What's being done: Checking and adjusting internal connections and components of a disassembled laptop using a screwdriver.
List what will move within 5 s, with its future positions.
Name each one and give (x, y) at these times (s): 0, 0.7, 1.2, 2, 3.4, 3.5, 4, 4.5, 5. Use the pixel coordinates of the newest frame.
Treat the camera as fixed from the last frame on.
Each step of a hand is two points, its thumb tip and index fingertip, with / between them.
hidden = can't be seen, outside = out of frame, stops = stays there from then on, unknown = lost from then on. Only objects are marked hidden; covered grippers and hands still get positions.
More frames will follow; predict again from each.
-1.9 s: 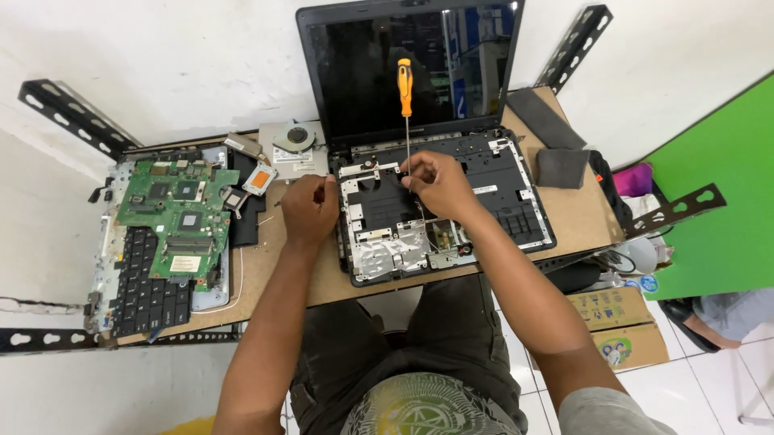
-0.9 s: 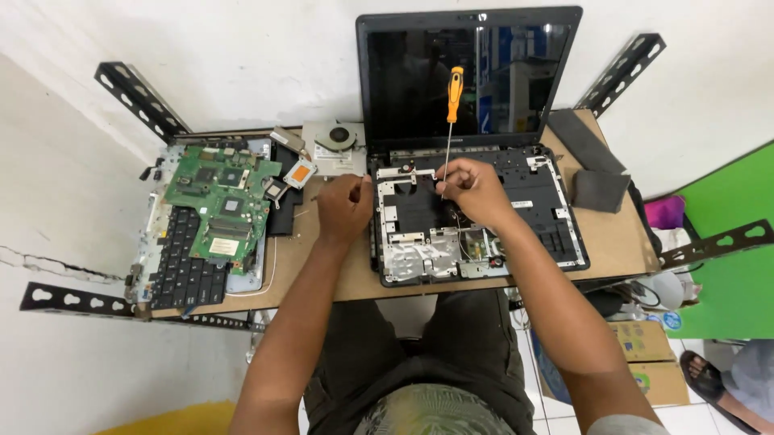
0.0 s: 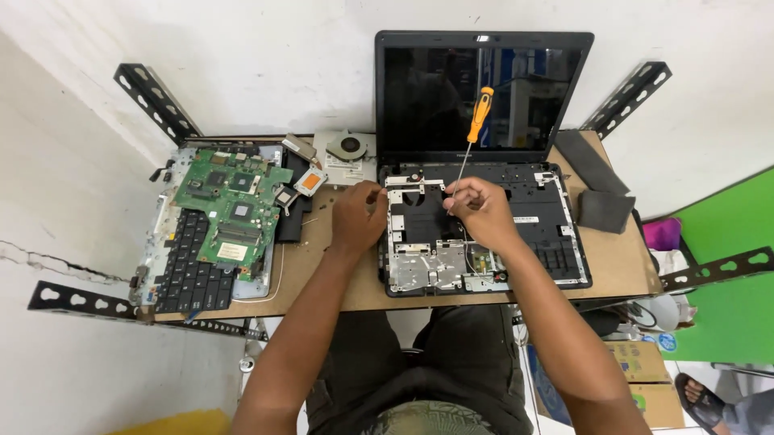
orange-handled screwdriver: (473, 135) (462, 141) (536, 175) (443, 158) (420, 159) stops
left hand: (383, 189)/(384, 195) (381, 190)/(385, 199) (381, 191)/(385, 201) (434, 165)/(438, 154) (412, 170)/(413, 155) stops
right hand: (446, 202)/(446, 191) (449, 208)/(447, 199) (555, 201)/(545, 197) (550, 225)/(544, 217) (590, 166)/(583, 165) (591, 167)/(586, 161) (582, 180)/(584, 179) (579, 179)/(578, 177) (579, 166)/(573, 158)

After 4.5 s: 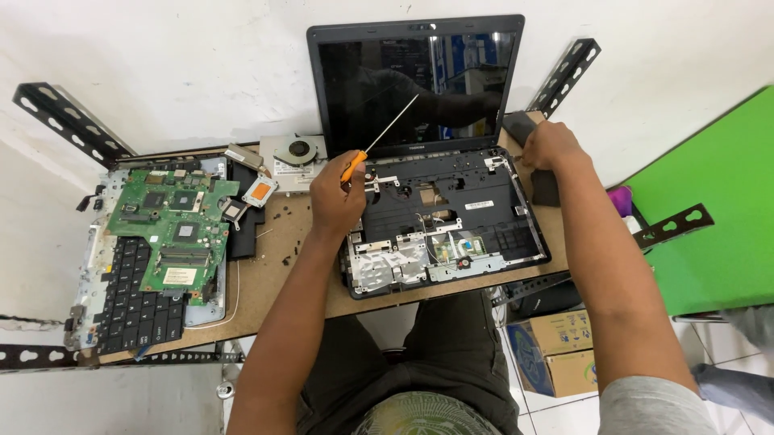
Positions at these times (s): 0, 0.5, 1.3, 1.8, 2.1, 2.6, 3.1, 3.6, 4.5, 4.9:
orange-handled screwdriver: (366, 151) (363, 149) (333, 141) (312, 137) (309, 137) (314, 146) (322, 149) (315, 155) (263, 157) (274, 157)
black laptop top case with metal plates: (441, 222) (441, 222) (435, 221) (437, 212) (447, 197) (473, 187) (485, 184) (491, 180) (473, 188) (471, 190)
left hand: (360, 163)/(358, 149) (355, 161)/(357, 150) (327, 152)/(332, 151) (305, 153)/(312, 149) (303, 154)/(314, 152) (308, 153)/(318, 171) (314, 148)/(320, 166) (318, 149)/(315, 146) (267, 148)/(282, 159) (281, 148)/(293, 157)
right hand: (527, 156)/(526, 155) (523, 143)/(518, 137) (432, 226)/(429, 211) (427, 208)/(436, 200) (443, 196)/(452, 189) (468, 186)/(482, 183) (487, 183)/(498, 181) (493, 182)/(504, 179) (475, 188)/(486, 186) (468, 191)/(481, 189)

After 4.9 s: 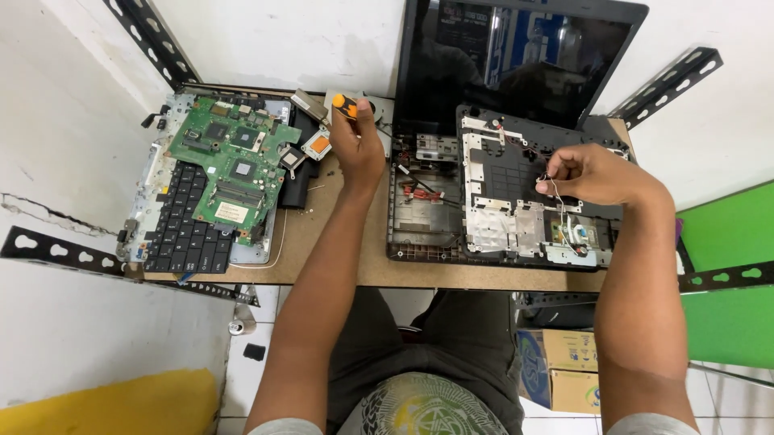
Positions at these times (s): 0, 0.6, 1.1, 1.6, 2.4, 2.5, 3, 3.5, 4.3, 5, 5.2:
orange-handled screwdriver: (351, 111) (353, 111) (354, 113) (354, 110) (351, 116) (349, 116) (358, 114) (355, 118) (344, 111) (380, 92) (387, 91)
black laptop top case with metal plates: (551, 188) (546, 191) (536, 192) (531, 195) (530, 200) (531, 200) (537, 203) stops
left hand: (361, 103)/(368, 116) (365, 105)/(370, 114) (362, 105)/(367, 120) (364, 102)/(368, 122) (364, 111)/(370, 128) (362, 112)/(370, 119) (371, 108)/(377, 113) (366, 110)/(375, 115) (356, 101)/(363, 111) (392, 87)/(395, 114) (399, 85)/(398, 110)
right hand: (538, 189)/(551, 189) (532, 189)/(545, 189) (522, 189)/(534, 187) (513, 189)/(527, 185) (509, 193)/(522, 186) (507, 192)/(521, 189) (514, 199)/(526, 194) (511, 195)/(525, 192) stops

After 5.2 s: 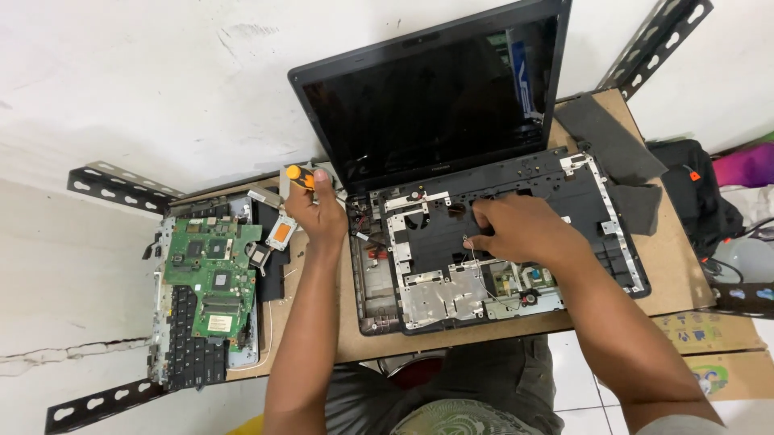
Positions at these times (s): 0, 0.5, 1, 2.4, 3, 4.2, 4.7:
orange-handled screwdriver: (308, 181) (307, 187) (316, 191) (320, 205) (304, 191) (306, 198) (299, 204)
left hand: (317, 173)/(328, 192) (317, 177)/(329, 196) (329, 179)/(340, 197) (326, 201)/(331, 180) (317, 187)/(323, 175) (316, 193)/(324, 183) (309, 197)/(318, 184)
right hand: (469, 243)/(488, 235) (472, 244)/(486, 232) (475, 241)/(482, 219) (472, 243)/(475, 210) (475, 243)/(476, 213) (478, 244)/(488, 225) (480, 242)/(494, 228)

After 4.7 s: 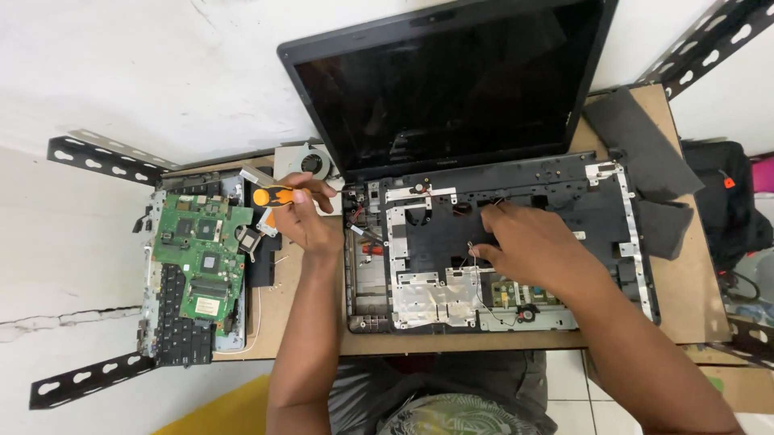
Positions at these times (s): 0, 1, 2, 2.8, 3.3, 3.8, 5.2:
orange-handled screwdriver: (284, 197) (296, 145) (284, 151) (294, 160) (310, 165) (291, 168) (291, 182)
black laptop top case with metal plates: (515, 247) (517, 244) (516, 244) (511, 250) (501, 253) (493, 249) (480, 260)
left hand: (294, 191)/(307, 176) (305, 142)/(323, 138) (294, 147)/(314, 140) (303, 157)/(323, 153) (315, 163)/(335, 162) (300, 168)/(317, 166) (297, 183)/(317, 179)
right hand: (477, 249)/(494, 233) (476, 248)/(493, 231) (477, 249)/(494, 232) (475, 251)/(493, 236) (469, 253)/(489, 239) (464, 251)/(484, 236) (450, 261)/(471, 248)

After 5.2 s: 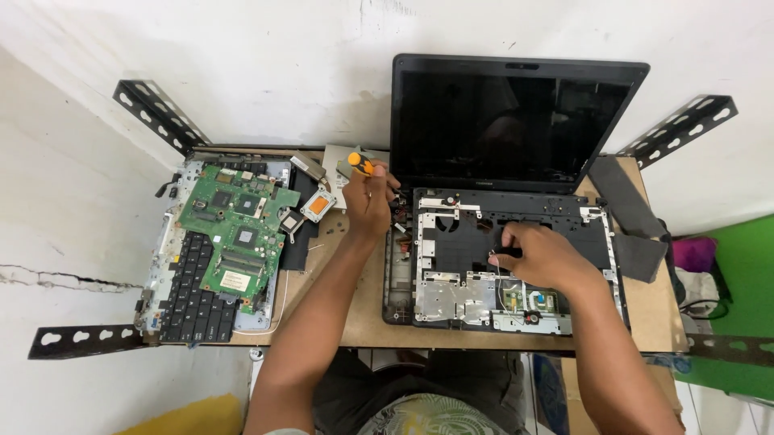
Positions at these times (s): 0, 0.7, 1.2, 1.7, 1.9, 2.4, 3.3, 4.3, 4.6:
orange-handled screwdriver: (366, 168) (367, 169) (366, 168) (365, 171) (364, 170) (363, 166) (359, 170) (394, 132) (402, 132)
left hand: (374, 169)/(388, 170) (374, 169)/(388, 169) (374, 168)/(388, 170) (370, 170)/(387, 170) (368, 171)/(385, 168) (368, 169)/(383, 165) (368, 173)/(378, 160) (406, 134)/(409, 124) (413, 135)/(414, 125)

